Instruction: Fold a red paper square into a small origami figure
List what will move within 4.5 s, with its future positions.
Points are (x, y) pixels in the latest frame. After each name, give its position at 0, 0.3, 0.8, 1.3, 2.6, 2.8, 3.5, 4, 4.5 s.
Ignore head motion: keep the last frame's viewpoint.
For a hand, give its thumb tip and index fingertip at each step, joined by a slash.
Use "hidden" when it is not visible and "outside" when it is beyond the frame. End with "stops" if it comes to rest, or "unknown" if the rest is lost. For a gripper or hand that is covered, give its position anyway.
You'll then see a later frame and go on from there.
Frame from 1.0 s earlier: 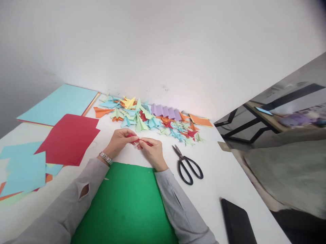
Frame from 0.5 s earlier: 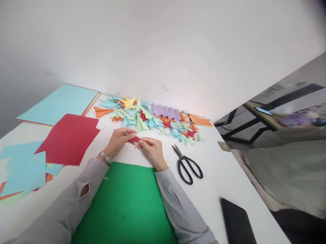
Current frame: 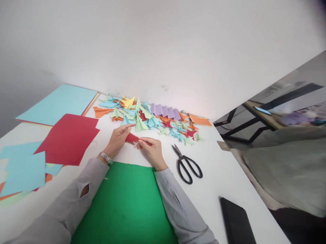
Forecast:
small folded red origami paper: (132, 138) (133, 138) (139, 134) (138, 133) (137, 156) (136, 163) (136, 170) (135, 171) (132, 171)
left hand: (133, 128)/(136, 125) (131, 125)/(134, 124) (141, 138)/(137, 128) (138, 132)/(137, 129) (140, 155)/(138, 152) (138, 159)/(134, 156) (138, 158)/(138, 154) (135, 154)/(137, 157) (137, 152)/(135, 156)
right hand: (138, 140)/(136, 141) (139, 139)/(138, 140) (144, 137)/(143, 138) (143, 136)/(142, 136) (141, 155)/(140, 152) (140, 156)/(137, 154) (135, 160)/(132, 162) (134, 162)/(131, 163) (129, 159)/(130, 163)

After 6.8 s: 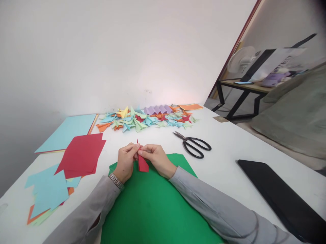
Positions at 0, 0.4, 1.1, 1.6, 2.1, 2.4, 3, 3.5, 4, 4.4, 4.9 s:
left hand: (141, 144)/(138, 155) (143, 146)/(142, 148) (142, 145)/(139, 152) (138, 141)/(138, 152) (141, 143)/(141, 146) (145, 147)/(144, 154) (146, 147)/(144, 144) (146, 148)/(147, 143) (147, 148)/(148, 145) (147, 148)/(146, 143) (146, 148)/(143, 147)
right hand: (137, 152)/(138, 154) (138, 152)/(139, 154) (136, 154)/(138, 156) (135, 156)/(137, 157) (139, 149)/(144, 154) (143, 144)/(143, 146) (144, 144)/(145, 148) (146, 143)/(145, 148) (146, 143)/(145, 147) (146, 141)/(145, 148) (144, 142)/(144, 146)

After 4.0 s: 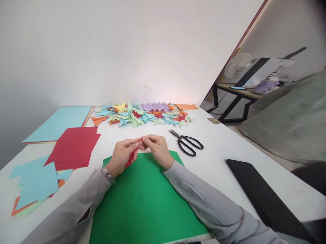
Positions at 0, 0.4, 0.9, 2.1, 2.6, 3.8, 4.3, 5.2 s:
small folded red origami paper: (132, 155) (133, 155) (133, 156) (135, 146) stops
left hand: (142, 143)/(143, 140) (142, 143)/(142, 139) (141, 143)/(139, 143) (135, 147)/(137, 149) (135, 147)/(136, 150) (133, 148)/(136, 150) (134, 148)/(137, 150) (134, 149)/(135, 153)
right hand: (142, 138)/(140, 142) (142, 136)/(141, 143) (140, 138)/(139, 141) (137, 146)/(136, 147) stops

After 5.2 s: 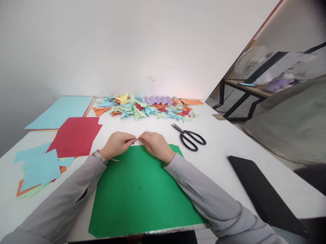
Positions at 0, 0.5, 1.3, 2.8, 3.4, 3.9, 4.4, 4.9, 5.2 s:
small folded red origami paper: (135, 139) (137, 138) (132, 139) (135, 139) (136, 139) (137, 136) (141, 133) (136, 141) (136, 142)
left hand: (135, 140)/(136, 144) (135, 139)/(136, 144) (134, 140)/(135, 143) (137, 139)/(138, 141) (137, 139)/(138, 142) (136, 137)/(138, 139) (139, 134)/(140, 139) (141, 137)/(140, 143) (141, 138)/(140, 144)
right hand: (139, 140)/(138, 140) (138, 140)/(137, 140) (139, 139)/(137, 141) (139, 138)/(137, 141) (139, 138)/(138, 142) (137, 136)/(138, 136) (138, 135)/(139, 135) (140, 132)/(140, 136) (140, 131)/(139, 137)

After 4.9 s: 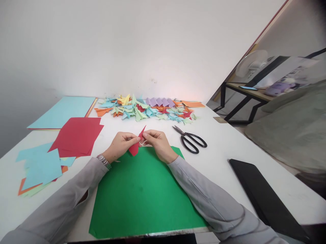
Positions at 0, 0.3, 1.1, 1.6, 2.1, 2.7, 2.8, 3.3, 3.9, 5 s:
small folded red origami paper: (138, 142) (138, 143) (138, 156) (139, 157) (139, 159) (139, 160) (139, 159) (138, 152) (141, 152) (139, 143)
left hand: (143, 138)/(142, 145) (143, 140)/(141, 146) (145, 141)/(139, 143) (143, 139)/(138, 144) (143, 136)/(136, 144) (144, 137)/(136, 144) (144, 138)/(135, 145) (140, 133)/(133, 141) (145, 138)/(135, 146) (142, 134)/(133, 142)
right hand: (142, 133)/(141, 137) (142, 132)/(141, 138) (134, 147)/(138, 148) (134, 146)/(139, 150) (133, 147)/(138, 151) (133, 147)/(137, 152) (133, 148)/(137, 152) (134, 146)/(137, 151) (134, 145)/(142, 152) (136, 142)/(139, 149)

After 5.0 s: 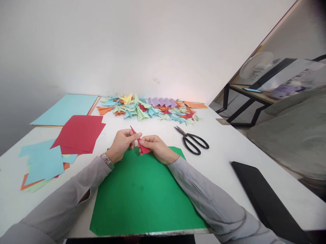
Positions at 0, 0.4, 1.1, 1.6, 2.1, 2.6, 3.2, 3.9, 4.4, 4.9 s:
small folded red origami paper: (141, 142) (143, 136) (145, 136) (149, 137) (146, 138) (146, 136) (144, 130) (142, 140) stops
left hand: (144, 134)/(134, 141) (141, 139)/(140, 123) (143, 138)/(142, 138) (145, 141)/(140, 141) (145, 141)/(139, 140) (142, 137)/(137, 136) (138, 133)/(128, 115) (138, 141)/(140, 142) (139, 143)/(140, 146) (141, 145)/(143, 145)
right hand: (138, 141)/(140, 148) (144, 137)/(147, 142) (149, 130)/(144, 134) (141, 139)/(144, 140) (144, 131)/(144, 139) (148, 128)/(149, 137) (146, 131)/(146, 131) (140, 140)/(141, 139) (145, 145)/(144, 145) (146, 145)/(145, 145)

